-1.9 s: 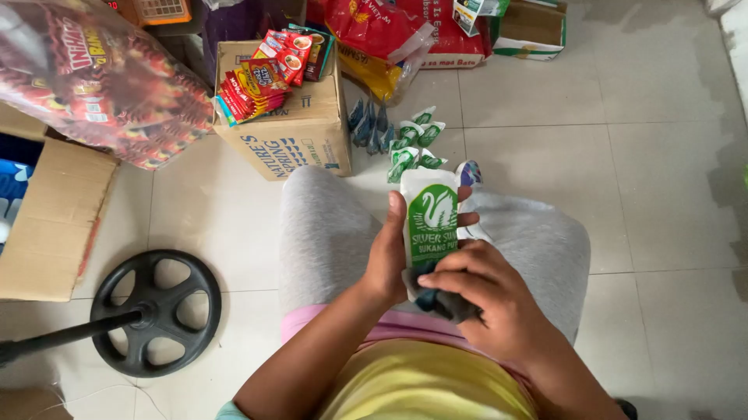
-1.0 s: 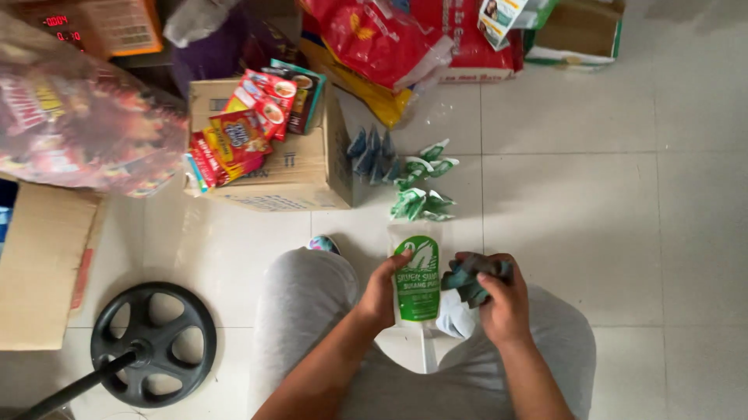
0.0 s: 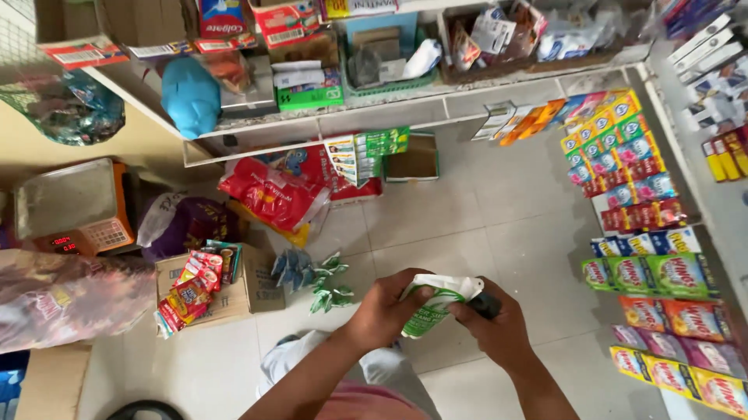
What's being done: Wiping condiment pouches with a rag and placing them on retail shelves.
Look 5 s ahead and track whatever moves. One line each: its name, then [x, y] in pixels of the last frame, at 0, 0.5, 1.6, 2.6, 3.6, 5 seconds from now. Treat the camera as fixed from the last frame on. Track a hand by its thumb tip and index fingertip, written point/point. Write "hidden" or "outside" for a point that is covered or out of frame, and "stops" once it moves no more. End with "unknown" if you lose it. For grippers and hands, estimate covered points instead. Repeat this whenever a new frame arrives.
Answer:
green and white Silver Swan pouch: [435, 303] [544, 105] hidden hidden outside outside
grey and teal striped rag: [484, 304] [557, 160] hidden outside outside outside
left hand: [430, 291]/[438, 284] [467, 152]/[470, 142] outside outside outside outside
right hand: [453, 307]/[457, 293] [512, 172]/[523, 163] outside outside outside outside

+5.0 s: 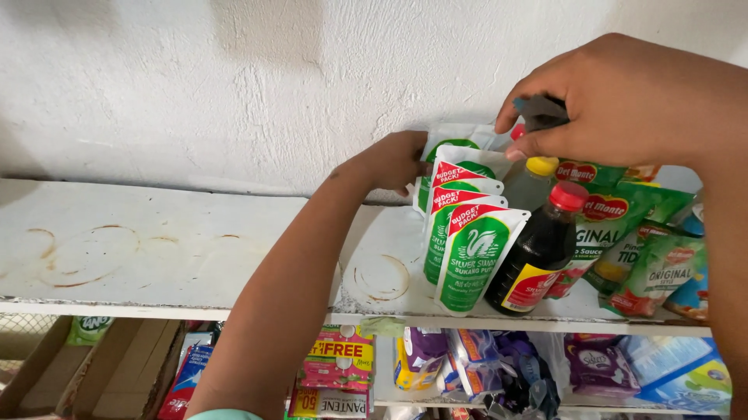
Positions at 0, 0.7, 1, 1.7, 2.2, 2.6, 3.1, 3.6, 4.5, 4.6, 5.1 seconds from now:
green and white Silver Swan pouch: [437, 152] [431, 167] [431, 163] [429, 175] [422, 180] [423, 173] [437, 147] stops
grey and teal striped rag: [541, 112] [482, 118] [489, 115] [489, 122] [472, 132] [479, 126] [502, 125] [489, 159] [489, 151] [494, 150] [497, 176]
green and white Silver Swan pouch: [465, 162] [465, 162] [465, 162] [465, 165] [450, 161] [450, 159] [446, 163] [447, 170] stops
left hand: [432, 167]/[440, 155] [416, 199]/[407, 201] [415, 189]/[408, 198] [415, 207]/[406, 200] [417, 200]/[409, 202] [420, 196]/[415, 201] [398, 211]/[380, 210] [433, 237]/[419, 226] [425, 187]/[423, 180] [425, 201]/[420, 192] [441, 231]/[428, 221]
right hand: [523, 163]/[523, 138] [489, 144]/[494, 130] [493, 145]/[503, 128] [484, 155]/[479, 144] [470, 158]/[476, 145] [472, 155]/[481, 143] [475, 163]/[489, 149] [489, 184]/[485, 167] [485, 181]/[484, 166] [488, 180]/[487, 163] [488, 219]/[497, 189]

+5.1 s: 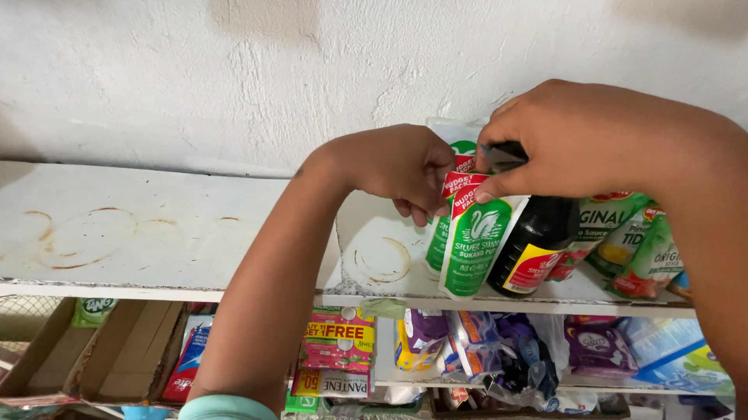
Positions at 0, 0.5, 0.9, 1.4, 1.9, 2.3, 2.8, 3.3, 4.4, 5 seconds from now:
grey and teal striped rag: [503, 155] [495, 164] [499, 162] [501, 164] [507, 161] [510, 156] [512, 159] [521, 154] [506, 155] [564, 116]
Silver Swan budget pack pouch: [462, 165] [462, 165] [462, 165] [450, 184] [443, 195] [440, 206] [440, 188] [445, 184] [435, 190] [435, 190]
Silver Swan budget pack pouch: [442, 224] [445, 234] [446, 231] [446, 228] [450, 225] [450, 224] [448, 221] [445, 222] [447, 210] [447, 202]
left hand: [444, 213]/[431, 203] [452, 212]/[448, 206] [446, 216]/[439, 205] [461, 159]/[456, 141] [448, 154]/[448, 146] [451, 175]/[440, 171] [429, 220]/[406, 200] [436, 220]/[425, 214] [464, 292]/[434, 270] [450, 285]/[432, 267]
right hand: [493, 200]/[503, 169] [490, 192]/[498, 174] [492, 202]/[494, 169] [490, 201]/[515, 177] [497, 198]/[512, 177] [499, 189]/[493, 170] [498, 188]/[495, 167] [494, 187]/[492, 167] [481, 201]/[474, 157] [520, 173]/[515, 124]

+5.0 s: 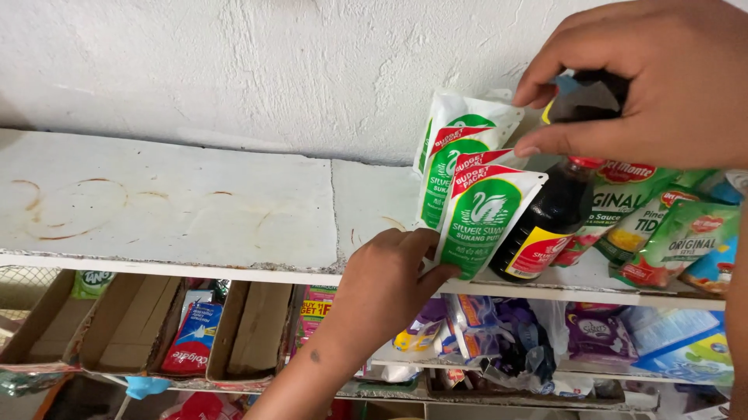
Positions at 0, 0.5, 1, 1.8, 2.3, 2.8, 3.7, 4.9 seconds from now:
grey and teal striped rag: [587, 98] [714, 296] [449, 369] outside outside outside outside outside
left hand: [455, 272]/[436, 253] [458, 277]/[434, 228] [423, 403]/[406, 344] outside outside outside outside outside
right hand: [535, 158]/[532, 106] [635, 288]/[654, 248] [433, 364]/[433, 341] outside outside outside outside outside

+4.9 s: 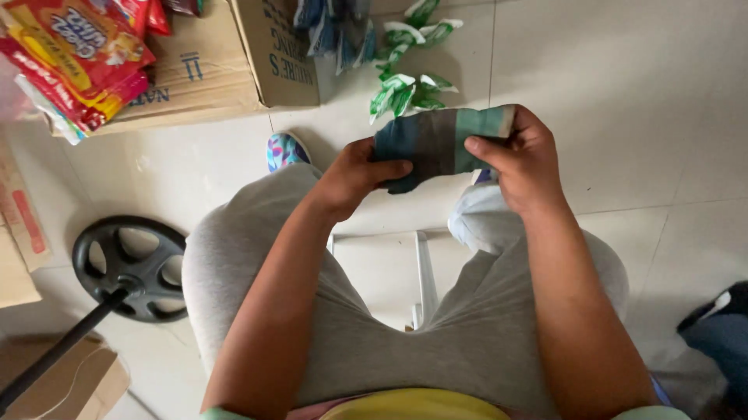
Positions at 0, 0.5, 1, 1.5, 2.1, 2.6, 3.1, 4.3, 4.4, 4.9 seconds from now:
grey and teal striped rag: [442, 144] [421, 159] [441, 139] [473, 117] [461, 146] [453, 143] [379, 405] outside outside outside
green and white Silver Swan pouch: hidden hidden hidden [415, 127] [414, 127] [339, 205] outside outside outside outside
left hand: [406, 171]/[411, 152] [359, 158]/[351, 124] [415, 230]/[434, 189] [389, 139]/[386, 129] [408, 143]/[407, 142] [306, 208]/[343, 174] [187, 357]/[243, 319] outside/[267, 370] outside/[283, 398] outside
right hand: [471, 146]/[481, 123] [466, 156]/[479, 118] [437, 127]/[448, 72] [474, 109]/[476, 96] [459, 156]/[460, 137] [450, 147]/[446, 102] [385, 402]/[351, 348] outside outside outside

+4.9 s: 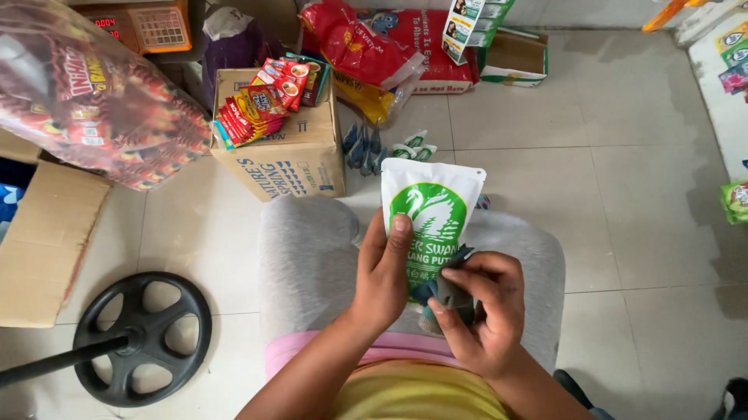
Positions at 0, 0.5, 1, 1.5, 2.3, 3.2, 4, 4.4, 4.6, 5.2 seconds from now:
grey and teal striped rag: [446, 292] [469, 248] [508, 223] [468, 265] [488, 262] [402, 296] [465, 281] [399, 297] [414, 290] [442, 245]
green and white Silver Swan pouch: [429, 231] [436, 250] [455, 262] [447, 251] [451, 247] [426, 239] [425, 242] [429, 241] [443, 237] [452, 254]
left hand: [400, 218]/[420, 204] [415, 231]/[435, 220] [431, 240]/[452, 231] [437, 255]/[445, 219] [416, 237]/[452, 206] [374, 207]/[444, 203] [386, 204]/[439, 197] [389, 208]/[441, 188] [393, 209]/[457, 191] [405, 212]/[455, 220]
right hand: [433, 302]/[456, 268] [452, 246]/[470, 220] [480, 229]/[505, 204] [450, 278]/[462, 252] [460, 279]/[477, 248] [383, 330]/[381, 297] [461, 310]/[470, 281] [401, 326]/[387, 296] [407, 313]/[404, 284] [425, 275]/[430, 243]

